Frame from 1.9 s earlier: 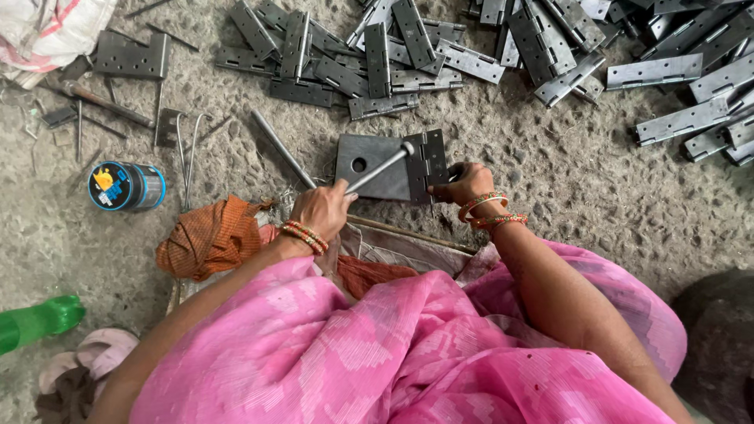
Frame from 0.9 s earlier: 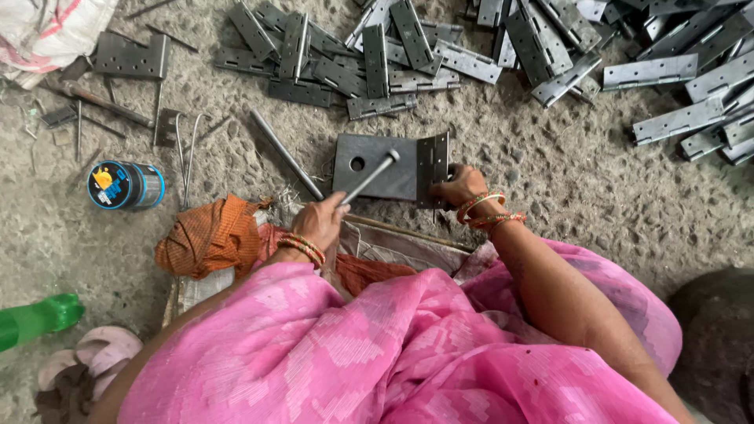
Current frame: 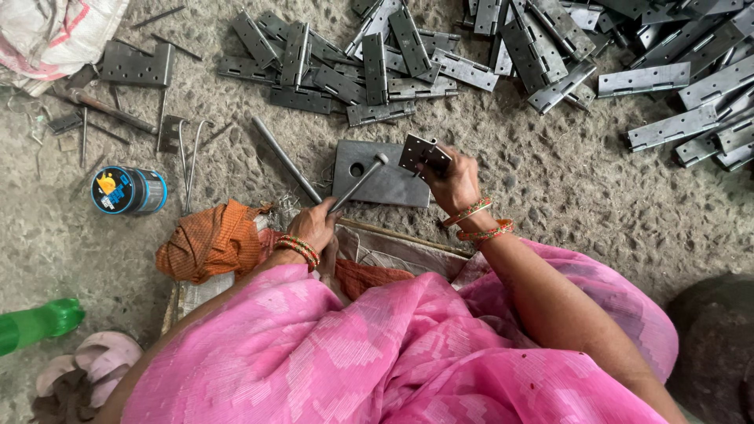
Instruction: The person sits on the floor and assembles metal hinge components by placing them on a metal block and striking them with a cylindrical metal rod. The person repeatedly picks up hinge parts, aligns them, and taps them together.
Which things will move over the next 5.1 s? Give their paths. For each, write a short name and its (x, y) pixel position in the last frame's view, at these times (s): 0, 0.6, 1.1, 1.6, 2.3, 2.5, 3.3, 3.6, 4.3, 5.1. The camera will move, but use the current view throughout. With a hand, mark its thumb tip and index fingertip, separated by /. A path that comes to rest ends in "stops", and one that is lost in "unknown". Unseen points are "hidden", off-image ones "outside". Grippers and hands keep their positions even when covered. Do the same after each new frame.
long steel bolt rod with head: (357, 185) (361, 181) (358, 177) outside (326, 24) (20, 75) (204, 56) (397, 145) (413, 158) (397, 143)
dark steel hinge: (424, 157) (427, 151) (421, 148) (409, 154) (415, 149) (419, 150) (419, 152) (422, 154) (428, 163) (427, 158)
left hand: (335, 212)/(338, 204) (346, 204)/(347, 199) (345, 198)/(343, 196) (200, 137)/(209, 96) (303, 114)/(311, 99) (266, 155)/(258, 117) (300, 161)/(289, 121) (370, 169)/(369, 157) (386, 180)/(382, 170) (371, 171)/(367, 169)

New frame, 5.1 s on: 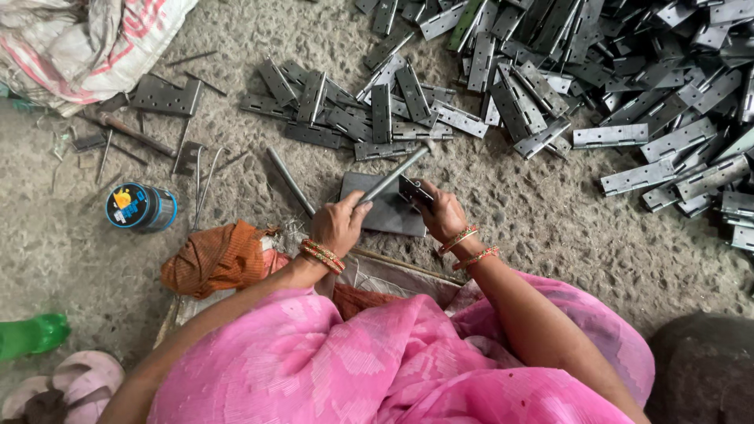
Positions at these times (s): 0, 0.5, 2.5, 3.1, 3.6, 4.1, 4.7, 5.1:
long steel bolt rod with head: (390, 177) (368, 176) (258, 156) stops
dark steel hinge: (416, 193) (438, 203) hidden hidden hidden hidden hidden hidden
left hand: (366, 201)/(363, 199) (346, 217)/(344, 217) (282, 189)/(283, 180) (230, 216)/(233, 206) outside (134, 263)/(148, 252) (291, 172)/(293, 161) (342, 159)/(341, 154)
right hand: (419, 200)/(415, 181) (447, 198)/(452, 193) unknown

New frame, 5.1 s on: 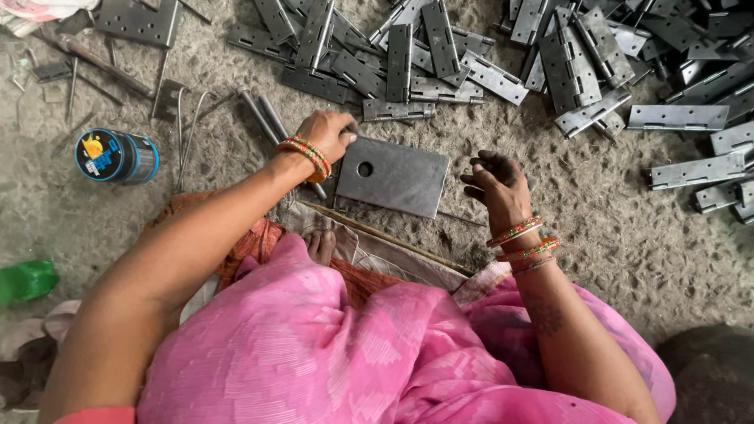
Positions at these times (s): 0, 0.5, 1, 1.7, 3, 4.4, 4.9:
steel hinge with screw holes: (398, 111) (398, 111) (351, 123) (364, 51) (390, 102) (444, 155) (450, 159)
left hand: (352, 137)/(351, 131) (376, 110)/(384, 90) (321, 139)/(323, 114) (366, 77)/(355, 69) (375, 133)/(371, 120) (433, 181)/(421, 180) (422, 188)/(417, 185)
right hand: (479, 166)/(481, 153) (467, 177)/(465, 165) (463, 177)/(461, 165) (462, 150)/(459, 146) (454, 154)/(452, 151) (445, 156)/(438, 147) (451, 158)/(438, 151)

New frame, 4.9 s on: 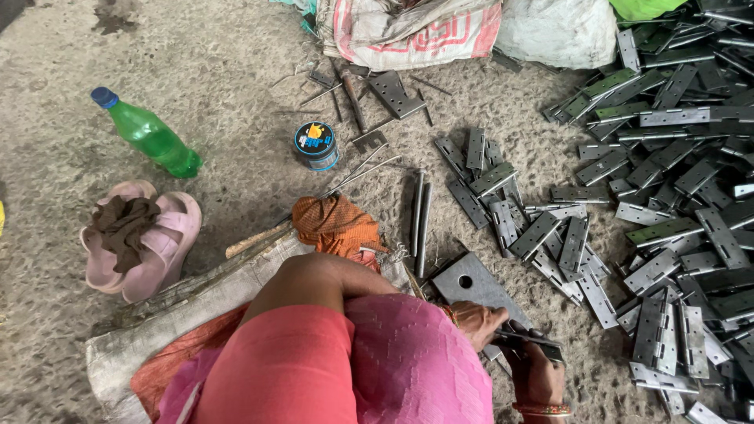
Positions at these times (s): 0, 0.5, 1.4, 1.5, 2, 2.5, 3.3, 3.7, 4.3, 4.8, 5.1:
steel hinge with screw holes: (528, 342) (517, 347) (516, 289) (470, 295) (492, 295) (502, 340) (540, 368) (538, 369) (565, 376) (555, 373) (550, 370)
folded steel hinge with screw holes: (574, 245) (574, 245) (574, 245) (574, 245) (574, 245) (574, 245) (574, 245) (583, 250) (533, 259) (515, 278) (528, 274)
left hand: (488, 345)/(480, 339) (482, 349)/(482, 345) (486, 296)/(486, 284) (462, 300)/(453, 293) (475, 311)/(471, 310) (476, 350)/(475, 350) (500, 286)/(488, 282) (514, 261)/(526, 226) (483, 245)/(479, 244) (446, 277)/(448, 264) (469, 265)/(464, 259)
right hand: (529, 342)/(520, 328) (521, 346)/(506, 334) (542, 348)/(534, 338) (539, 349)/(533, 337) (526, 342)/(519, 335) (526, 337)/(513, 333) (539, 355)/(540, 347) (534, 355)/(530, 342) (562, 367)/(562, 350) (553, 365)/(556, 348) (547, 362)/(549, 346)

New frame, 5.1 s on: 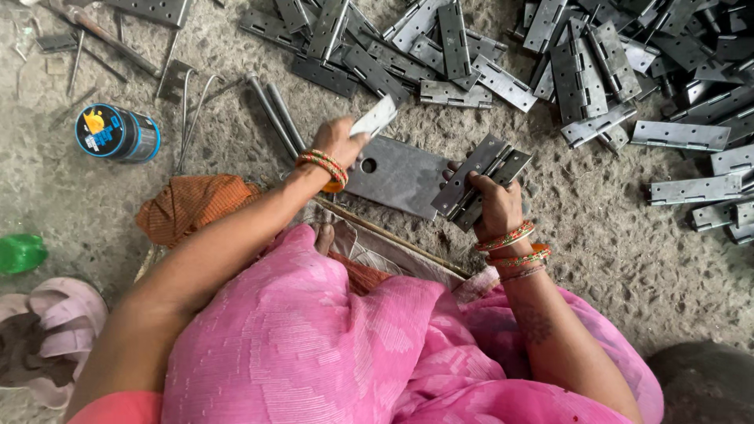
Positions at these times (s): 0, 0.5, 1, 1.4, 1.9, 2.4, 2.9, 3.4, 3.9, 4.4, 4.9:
steel hinge with screw holes: (481, 181) (475, 186) (474, 186) (462, 193) (468, 189) (465, 193) (453, 199) (470, 190) (460, 192) stops
folded steel hinge with screw holes: (371, 120) (374, 141) (358, 64) (392, 151) (450, 174) (446, 175) (432, 182) (349, 51) (368, 134) (366, 135) (403, 153)
left hand: (364, 132)/(356, 129) (355, 172)/(349, 155) (359, 114)/(347, 99) (376, 176)/(370, 164) (432, 193)/(428, 174) (424, 187)/(421, 187) (421, 202)/(413, 189) (365, 93)/(353, 78) (362, 152)/(356, 147) (357, 157)/(347, 141) (386, 182)/(376, 172)
right hand: (474, 177)/(470, 159) (466, 180)/(463, 167) (465, 182)/(461, 169) (452, 185)/(448, 176) (447, 175)/(454, 175) (442, 181)/(451, 179) (432, 183)/(438, 185) (461, 181)/(457, 173) (452, 189)/(447, 178) (451, 189)/(447, 179) (444, 182)/(441, 177)

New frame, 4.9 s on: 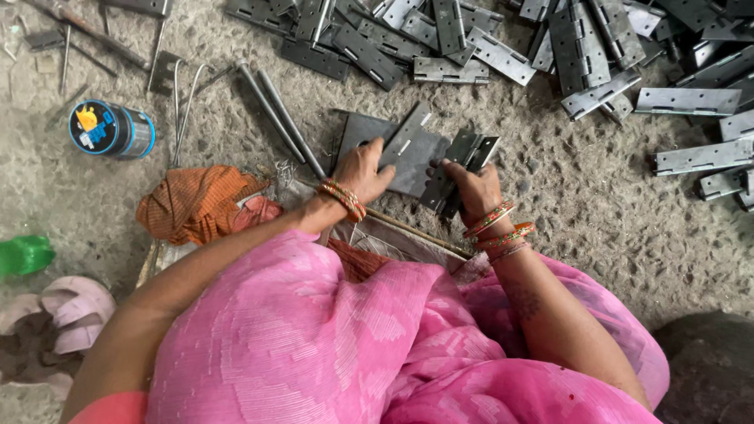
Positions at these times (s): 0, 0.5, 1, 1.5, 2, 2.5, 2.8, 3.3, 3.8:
steel hinge with screw holes: (459, 172) (466, 167) (454, 176) (608, 198) hidden hidden hidden hidden hidden
folded steel hinge with screw holes: (404, 134) (447, 151) (422, 166) (362, 186) (351, 188) (380, 173) (400, 181) (486, 111) (456, 89)
left hand: (388, 165)/(378, 155) (427, 174)/(416, 163) (409, 168)/(402, 176) (346, 178)/(356, 197) (336, 178)/(349, 196) (366, 182)/(369, 181) (391, 191)/(384, 182) (296, 112)/(283, 117) (308, 118)/(290, 119)
right hand: (447, 162)/(444, 156) (441, 156)/(450, 154) (446, 153)/(444, 160) (637, 179)/(620, 172) outside (404, 192)/(398, 187) (411, 172)/(399, 172) (483, 112)/(488, 104) (456, 113)/(467, 76)

